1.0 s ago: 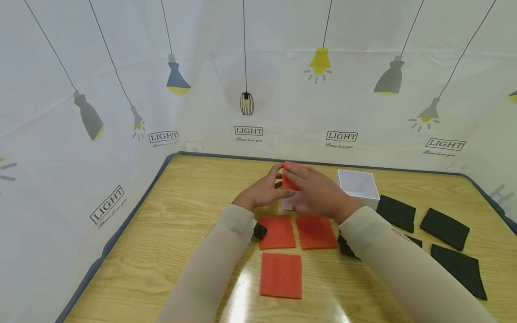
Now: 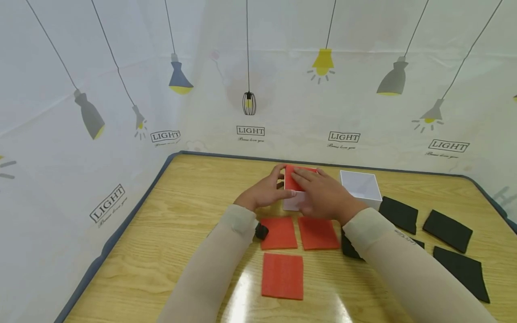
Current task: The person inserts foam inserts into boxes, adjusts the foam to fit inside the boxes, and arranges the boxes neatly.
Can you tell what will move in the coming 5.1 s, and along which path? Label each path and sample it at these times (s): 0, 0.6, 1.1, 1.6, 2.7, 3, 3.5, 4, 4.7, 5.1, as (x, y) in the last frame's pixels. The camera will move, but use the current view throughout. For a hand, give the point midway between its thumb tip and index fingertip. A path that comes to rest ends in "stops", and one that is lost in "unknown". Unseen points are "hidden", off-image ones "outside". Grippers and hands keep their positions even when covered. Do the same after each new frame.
right hand: (293, 190) (293, 193) (296, 195) (297, 197) (290, 193) (289, 194) (291, 193) (291, 195) (291, 217) (290, 227)

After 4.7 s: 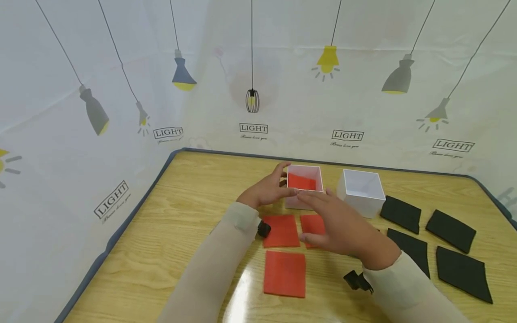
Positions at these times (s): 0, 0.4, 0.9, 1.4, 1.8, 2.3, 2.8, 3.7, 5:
right hand: (294, 215) (293, 226) (298, 243) (297, 261) (295, 270) (295, 273) (296, 272) (297, 271) (298, 261)

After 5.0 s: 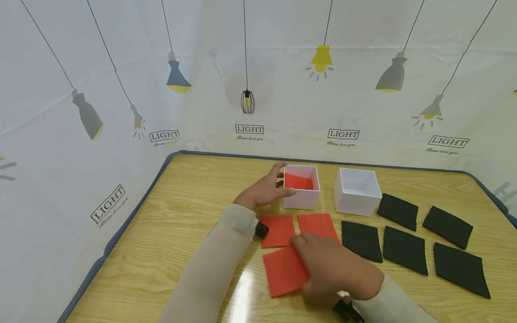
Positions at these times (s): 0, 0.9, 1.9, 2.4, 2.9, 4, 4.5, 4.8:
red foam square: (287, 271) (291, 259) (294, 241) (298, 227) (302, 216) (306, 185) (305, 177) (303, 176)
right hand: (296, 260) (299, 245) (304, 231) (307, 220) (311, 210) (316, 180) (313, 172) (310, 171)

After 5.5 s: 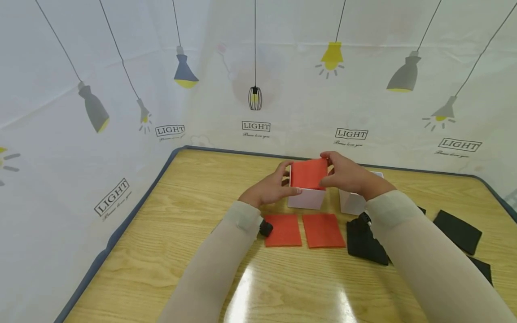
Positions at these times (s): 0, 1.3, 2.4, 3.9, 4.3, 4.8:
red foam square: (309, 174) (308, 176) (304, 178) (300, 179) (300, 180) (306, 180)
right hand: (316, 168) (313, 170) (310, 190) (304, 193) (302, 188) (306, 191)

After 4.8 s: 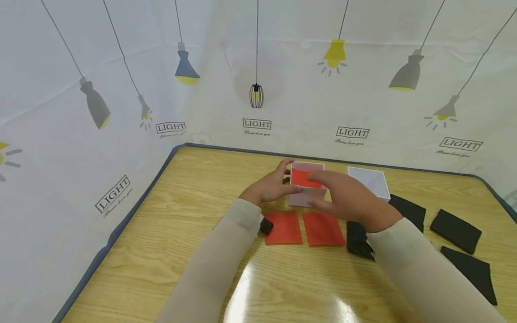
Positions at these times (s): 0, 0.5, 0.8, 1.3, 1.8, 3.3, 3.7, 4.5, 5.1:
right hand: (307, 190) (319, 199) (321, 201) (325, 208) (328, 213) (325, 226) (325, 229) (324, 225) (324, 223)

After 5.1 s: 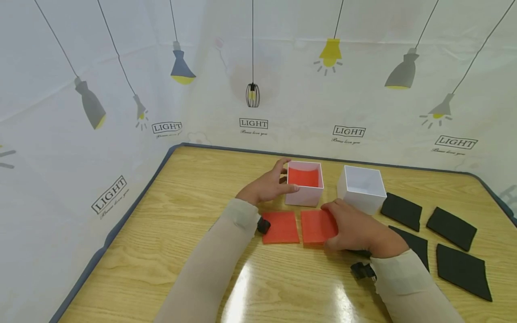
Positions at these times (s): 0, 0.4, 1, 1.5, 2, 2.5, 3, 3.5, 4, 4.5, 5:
red foam square: (320, 227) (321, 225) (321, 224) (321, 223) (320, 221) (321, 219) (322, 219) (321, 217) stops
right hand: (321, 222) (322, 221) (322, 220) (322, 218) (322, 217) (323, 215) (323, 215) (323, 214) stops

